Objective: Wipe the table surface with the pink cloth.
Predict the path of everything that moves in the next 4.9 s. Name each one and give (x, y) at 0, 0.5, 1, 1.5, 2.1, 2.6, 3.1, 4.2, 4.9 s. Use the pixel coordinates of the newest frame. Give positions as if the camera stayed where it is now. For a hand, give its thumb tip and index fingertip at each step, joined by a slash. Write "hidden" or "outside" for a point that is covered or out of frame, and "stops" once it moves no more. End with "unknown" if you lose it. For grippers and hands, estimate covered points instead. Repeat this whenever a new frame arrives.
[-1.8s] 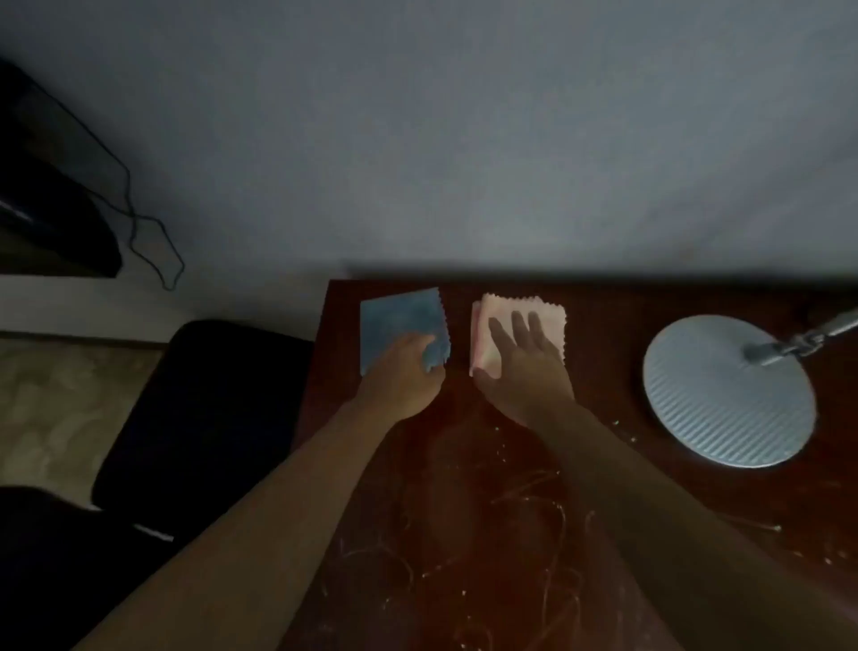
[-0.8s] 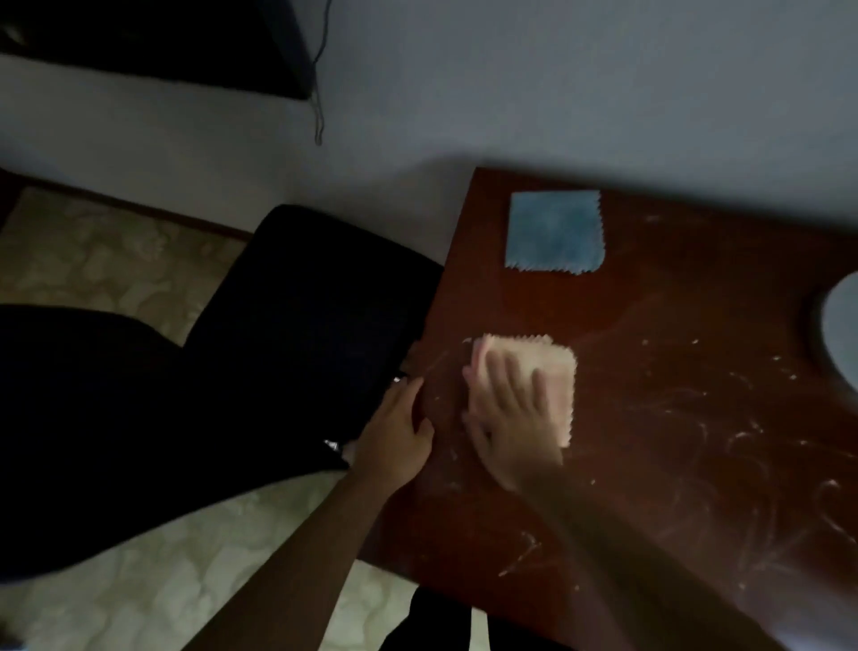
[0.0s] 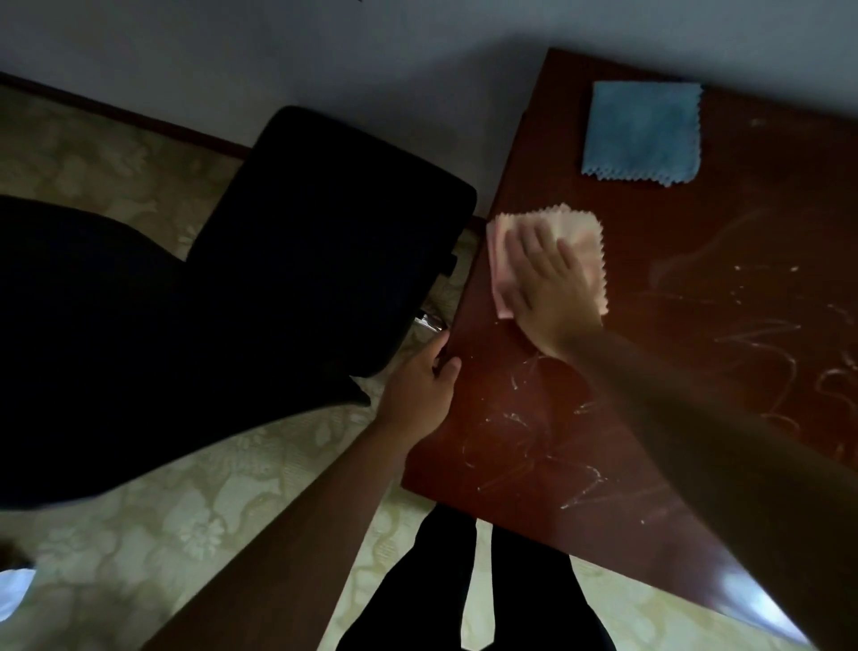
pink cloth: (548, 263) (548, 289) (542, 309) (531, 389) (530, 417) (530, 360) (558, 342) (501, 429) (564, 385)
left hand: (454, 354)/(446, 324) (450, 355)/(450, 331) (452, 359)/(445, 362) (452, 356)/(444, 364) (463, 365)/(444, 354) (455, 368)/(445, 360) (455, 367)/(445, 361) (438, 381)/(435, 367) (474, 383)/(456, 347)
right hand: (508, 279)/(517, 233) (514, 309)/(510, 266) (504, 321)/(501, 282) (497, 406)/(485, 367) (491, 437)/(478, 396) (494, 371)/(487, 339) (524, 348)/(514, 327) (458, 450)/(448, 406) (526, 404)/(520, 353)

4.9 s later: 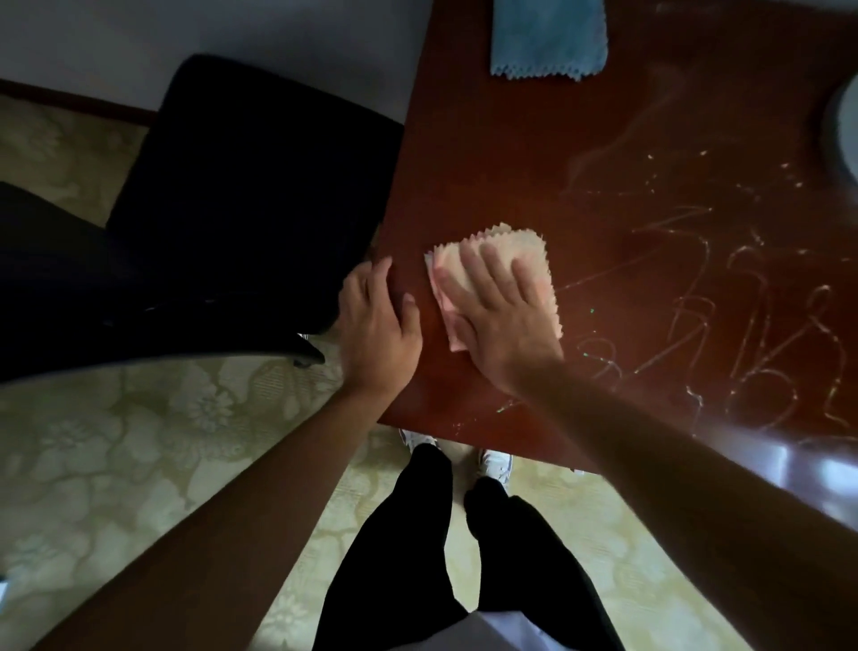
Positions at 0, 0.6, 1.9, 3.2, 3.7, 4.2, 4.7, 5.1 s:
pink cloth: (495, 289) (551, 336) (594, 363) (502, 372) (583, 348) (614, 367) (599, 375) (571, 286)
left hand: (405, 297)/(384, 265) (455, 318)/(434, 286) (438, 326)/(438, 292) (458, 343)/(453, 312) (454, 341)/(448, 306) (517, 336)/(503, 300) (507, 323)/(495, 295) (494, 322)/(483, 295)
right hand: (458, 312)/(449, 263) (517, 364)/(501, 317) (551, 373)/(545, 332) (463, 381)/(466, 336) (544, 346)/(550, 312) (579, 372)/(571, 331) (569, 402)/(550, 354) (544, 307)/(516, 276)

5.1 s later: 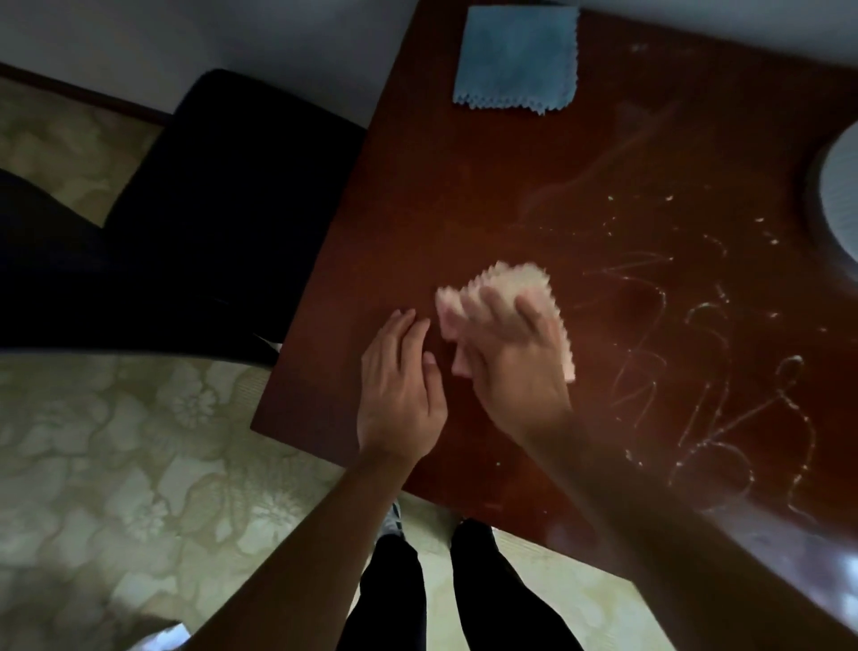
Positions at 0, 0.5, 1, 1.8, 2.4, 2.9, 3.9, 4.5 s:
pink cloth: (507, 323) (551, 386) (547, 409) (520, 468) (542, 491) (519, 478) (561, 301) (544, 366)
left hand: (422, 353)/(418, 323) (428, 350)/(420, 324) (434, 354)/(423, 328) (440, 417)/(437, 374) (442, 424)/(446, 381) (439, 421)/(440, 382) (457, 324)/(456, 304) (455, 316)/(454, 302)
right hand: (474, 343)/(454, 307) (524, 397)/(499, 367) (524, 420)/(496, 401) (497, 465)/(479, 450) (522, 490)/(509, 463) (491, 473)/(479, 456) (559, 295)/(554, 288) (537, 354)/(535, 347)

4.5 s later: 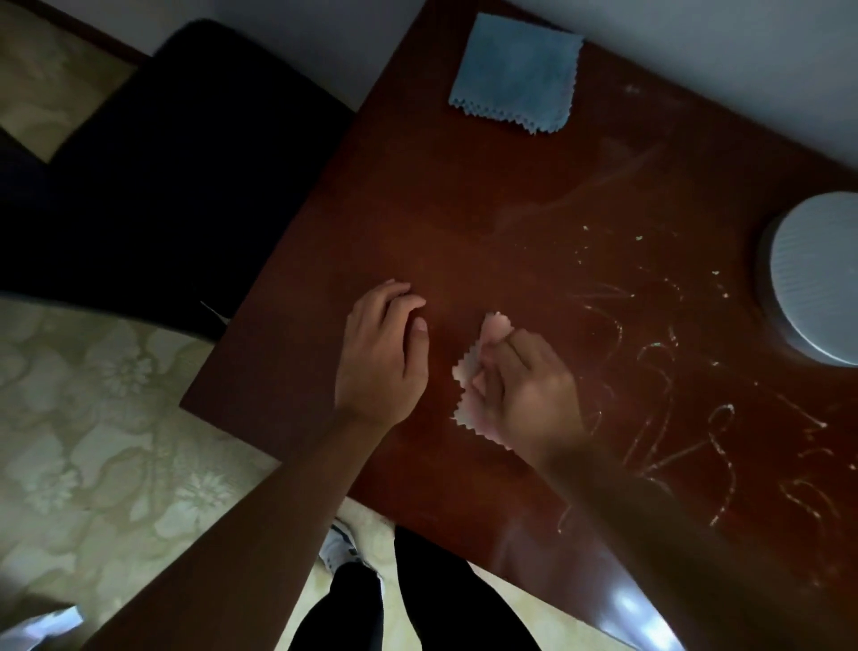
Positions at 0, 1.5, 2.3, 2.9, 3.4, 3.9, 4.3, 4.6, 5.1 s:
pink cloth: (496, 383) (302, 457) (529, 358) (621, 207) (554, 222) (610, 211) (622, 225) (647, 95) (661, 97)
left hand: (415, 319)/(416, 304) (127, 435)/(144, 404) (489, 362)/(495, 324) (514, 278)/(495, 245) (504, 277)/(492, 239) (507, 286)/(504, 251) (582, 215)/(588, 191) (586, 218)/(587, 181) (587, 211)/(578, 180)
right hand: (491, 369)/(490, 362) (314, 409)/(311, 404) (523, 365)/(537, 331) (598, 210)/(613, 188) (537, 230)/(533, 203) (585, 216)/(586, 191) (591, 238)/(590, 208) (628, 95)/(624, 92) (646, 98)/(639, 92)

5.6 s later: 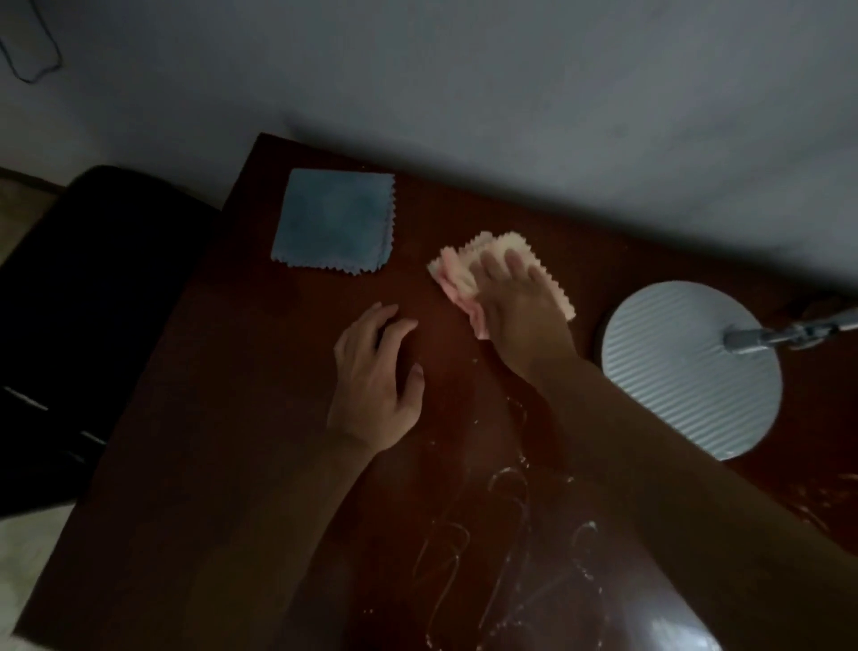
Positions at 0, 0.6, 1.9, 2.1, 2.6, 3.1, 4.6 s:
pink cloth: (500, 283) (491, 320) (467, 507) (475, 443) (453, 509) (561, 399) (582, 445)
left hand: (416, 365)/(411, 326) (400, 435)/(392, 397) (406, 440)/(397, 404) (406, 434)/(400, 401) (401, 444)/(395, 407) (408, 442)/(400, 404) (394, 434)/(392, 411)
right hand: (482, 301)/(480, 274) (473, 339)/(468, 307) (454, 531)/(446, 492) (493, 450)/(495, 414) (427, 527)/(429, 500) (536, 407)/(546, 393) (544, 447)/(554, 402)

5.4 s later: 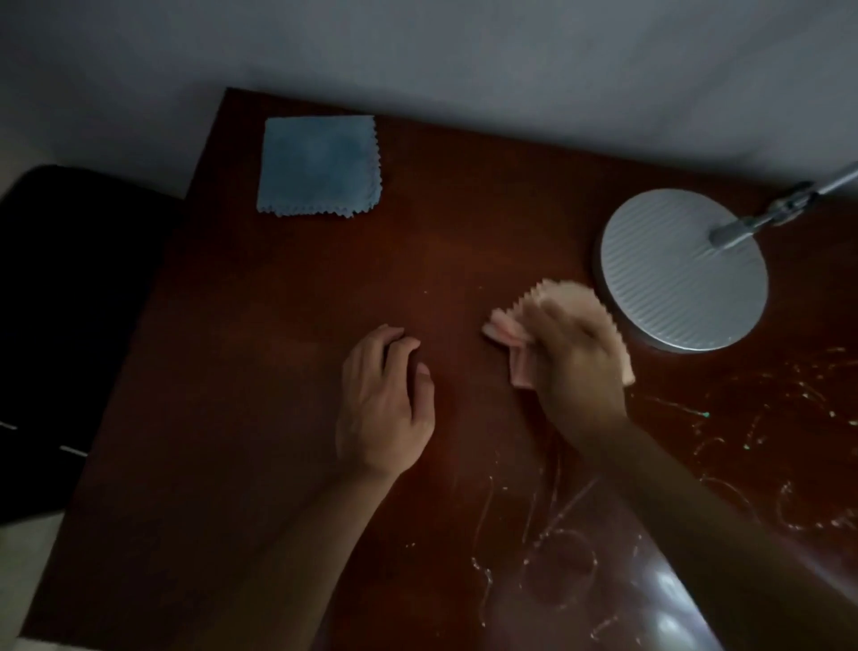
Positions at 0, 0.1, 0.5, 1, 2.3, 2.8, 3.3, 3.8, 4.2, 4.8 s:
pink cloth: (562, 337) (525, 293) (460, 294) (444, 301) (441, 289) (498, 323) (512, 497) (548, 544) (525, 572) (542, 589)
left hand: (418, 363)/(410, 345) (415, 363)/(409, 345) (411, 357)/(405, 332) (418, 358)/(397, 320) (402, 389)/(399, 362) (395, 435)/(395, 431) (383, 498)/(387, 481) (408, 562)/(401, 526) (399, 573)/(397, 525) (299, 583)/(307, 550)
right hand: (542, 342)/(531, 313) (507, 304)/(498, 280) (438, 305)/(431, 283) (416, 320)/(412, 298) (419, 299)/(405, 274) (486, 332)/(464, 300) (510, 492)/(486, 459) (526, 576)/(499, 529) (505, 617)/(477, 574) (534, 597)/(509, 554)

